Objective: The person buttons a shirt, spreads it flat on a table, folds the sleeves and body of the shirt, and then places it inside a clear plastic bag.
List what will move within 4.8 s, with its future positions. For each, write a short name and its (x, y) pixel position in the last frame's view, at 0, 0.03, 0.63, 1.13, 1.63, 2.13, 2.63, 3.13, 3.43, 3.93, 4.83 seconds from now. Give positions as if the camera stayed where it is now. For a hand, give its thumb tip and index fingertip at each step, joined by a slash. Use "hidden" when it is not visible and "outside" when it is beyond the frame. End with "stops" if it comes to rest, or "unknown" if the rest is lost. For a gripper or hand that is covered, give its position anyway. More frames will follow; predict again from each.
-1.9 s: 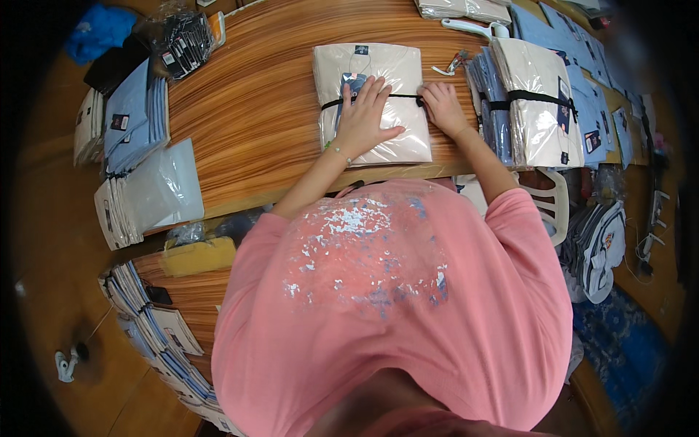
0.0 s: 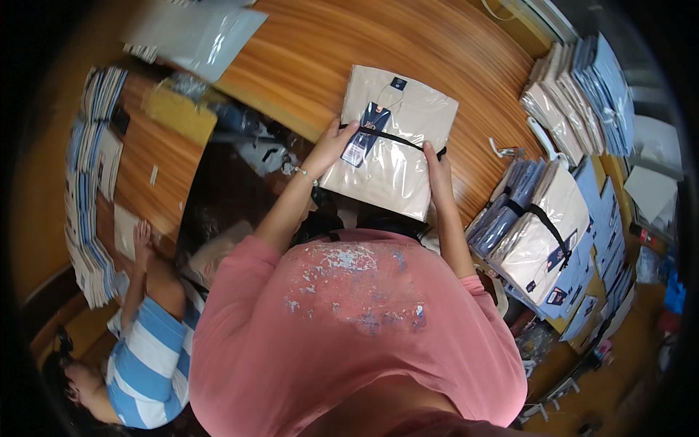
strapped bundle of bagged cream shirts: (390, 141) (388, 146) (317, 241) (338, 224) (378, 111) hidden hidden hidden hidden hidden hidden
cream long-sleeved buttoned shirt: (433, 262) (433, 262) (433, 262) (433, 262) (433, 262) (433, 262) (433, 262) (433, 262) (433, 262) (422, 278) (447, 314)
left hand: (355, 123)/(354, 124) (352, 128)/(350, 127) (284, 240)/(279, 232) (292, 230)/(295, 227) (337, 261)/(331, 254) (333, 252)/(327, 245) (323, 225)/(324, 216) (418, 260)/(419, 258) (415, 275)/(413, 272) (448, 281)/(449, 283) (473, 325)/(477, 325)
right hand: (427, 142)/(424, 140) (425, 145)/(424, 142) (340, 246)/(345, 244) (358, 223)/(351, 225) (398, 132)/(396, 125) (365, 183)/(357, 181) (350, 250)/(351, 243) (393, 372)/(394, 351) (434, 311)/(431, 305) (439, 293)/(442, 291) (458, 322)/(461, 326)

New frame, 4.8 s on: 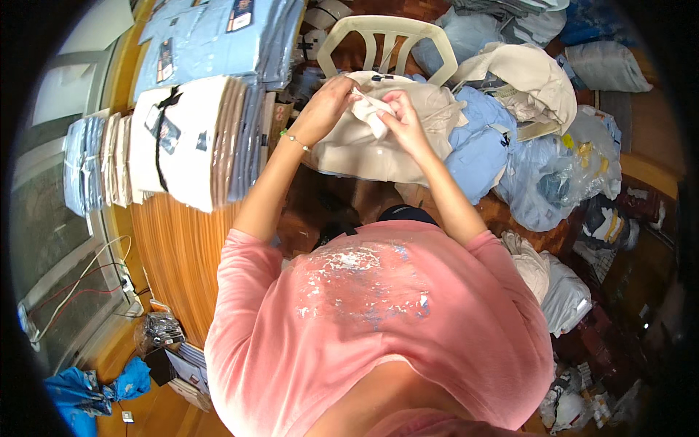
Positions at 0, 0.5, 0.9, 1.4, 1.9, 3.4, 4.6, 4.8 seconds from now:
cream long-sleeved buttoned shirt: (374, 129) (369, 124) (370, 142) (380, 168) (384, 166) (376, 158) (374, 133) (376, 133)
left hand: (358, 98)/(357, 91) (372, 24)/(364, 6) (340, 88)/(328, 76) (352, 163)/(348, 158) (366, 168)/(366, 160) (368, 186)/(369, 179) (324, 148)/(335, 150) (336, 190)/(335, 193)
right hand: (375, 112)/(380, 103) (387, 77)/(386, 52) (405, 110)/(410, 97) (390, 163)/(394, 157) (395, 158)/(399, 151) (381, 140)/(373, 129) (413, 109)/(405, 112) (406, 170)/(409, 170)

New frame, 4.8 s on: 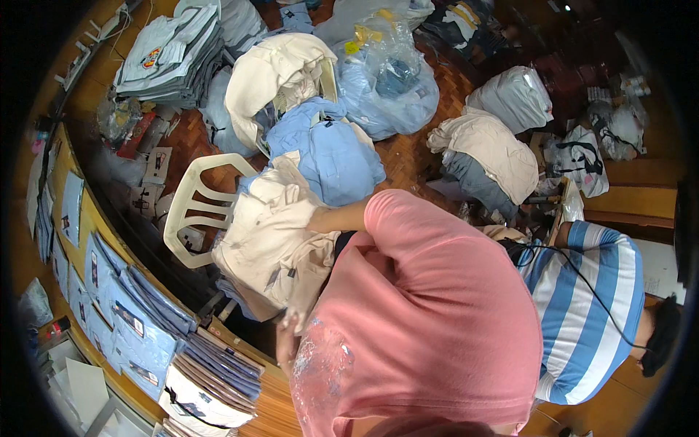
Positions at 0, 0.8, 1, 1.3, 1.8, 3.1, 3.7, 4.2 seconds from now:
cream long-sleeved buttoned shirt: (275, 243) (291, 197) (280, 236) (278, 237) (262, 222) outside outside (323, 436)
left hand: (293, 316)/(298, 315) (256, 332)/(251, 321) (283, 316)/(278, 314) (272, 320)/(266, 320) (201, 300)/(198, 296) outside outside outside
right hand: (317, 232)/(319, 227) (340, 171)/(339, 172) (342, 197)/(337, 192) (327, 207)/(319, 206) (292, 121)/(282, 121) unknown

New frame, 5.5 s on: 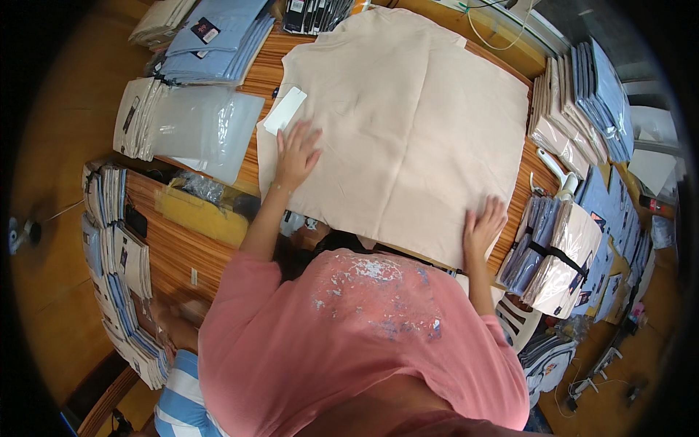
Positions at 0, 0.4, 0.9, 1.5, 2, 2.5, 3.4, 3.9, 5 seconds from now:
cream long-sleeved buttoned shirt: (402, 137) (383, 132) (390, 137) (382, 134) (342, 137) stops
grey-beige cardboard sheet: hidden hidden hidden hidden hidden hidden (210, 138) (414, 154) (341, 115)
left hand: (314, 146)/(312, 127) (320, 83)/(316, 70) (280, 96)/(280, 81) (284, 109)/(286, 90) (227, 137)/(220, 124) (211, 168)/(203, 161) (223, 149)/(219, 148) (283, 117)/(277, 103) (302, 152)/(301, 127)
right hand: (473, 210)/(493, 196) (478, 145)/(489, 130) (488, 127)/(502, 115) (487, 167)/(501, 152) (483, 169)/(497, 156) (427, 163)/(431, 146) (269, 148)/(275, 125) (443, 182)/(452, 171) (364, 135)/(384, 117)

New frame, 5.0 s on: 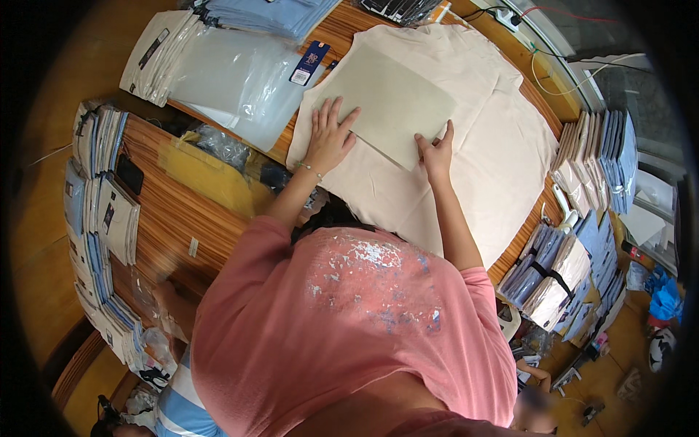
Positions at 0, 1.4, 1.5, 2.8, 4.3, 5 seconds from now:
cream long-sleeved buttoned shirt: (431, 142) (432, 157) (433, 158) (493, 149) (399, 131) (423, 147)
grey-beige cardboard sheet: (383, 104) (363, 107) stops
left hand: (351, 134)/(358, 108) (336, 185)/(344, 186) (335, 183)/(342, 184) (422, 107)/(425, 100) (347, 138)/(338, 112) (357, 113)/(350, 99)
right hand: (419, 134)/(439, 122) (466, 282)/(469, 277) (465, 282)/(468, 278) (524, 211)/(522, 215) (399, 23)/(404, 23) (501, 52)/(503, 49)

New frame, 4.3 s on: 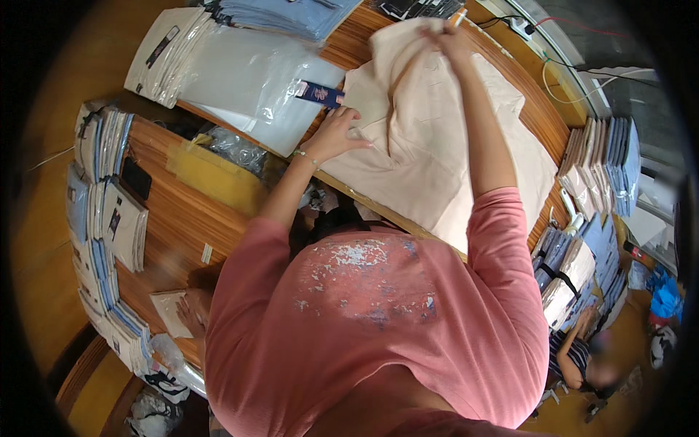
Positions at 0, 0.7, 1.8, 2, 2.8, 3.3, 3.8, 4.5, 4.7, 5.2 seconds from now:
cream long-sleeved buttoned shirt: (431, 142) (443, 154) (463, 188) (470, 198) (463, 179) (455, 171) (458, 177) (452, 167) stops
left hand: (367, 143)/(357, 116) (379, 119)/(372, 104) (473, 227)/(469, 218) (477, 223)/(473, 221) (448, 194)/(450, 187) (411, 168)/(407, 162) (409, 168)/(408, 163) (393, 157)/(391, 152) (395, 161)/(393, 156) (396, 167)/(393, 163)
right hand: (419, 29)/(423, 28) (518, 63)/(519, 59) (500, 231)/(499, 226) (490, 231)/(492, 227) (449, 187)/(443, 173) (453, 205)/(444, 183) (446, 213)/(433, 190) (460, 199)/(450, 186) (459, 202)/(452, 191) (463, 204)/(451, 196)

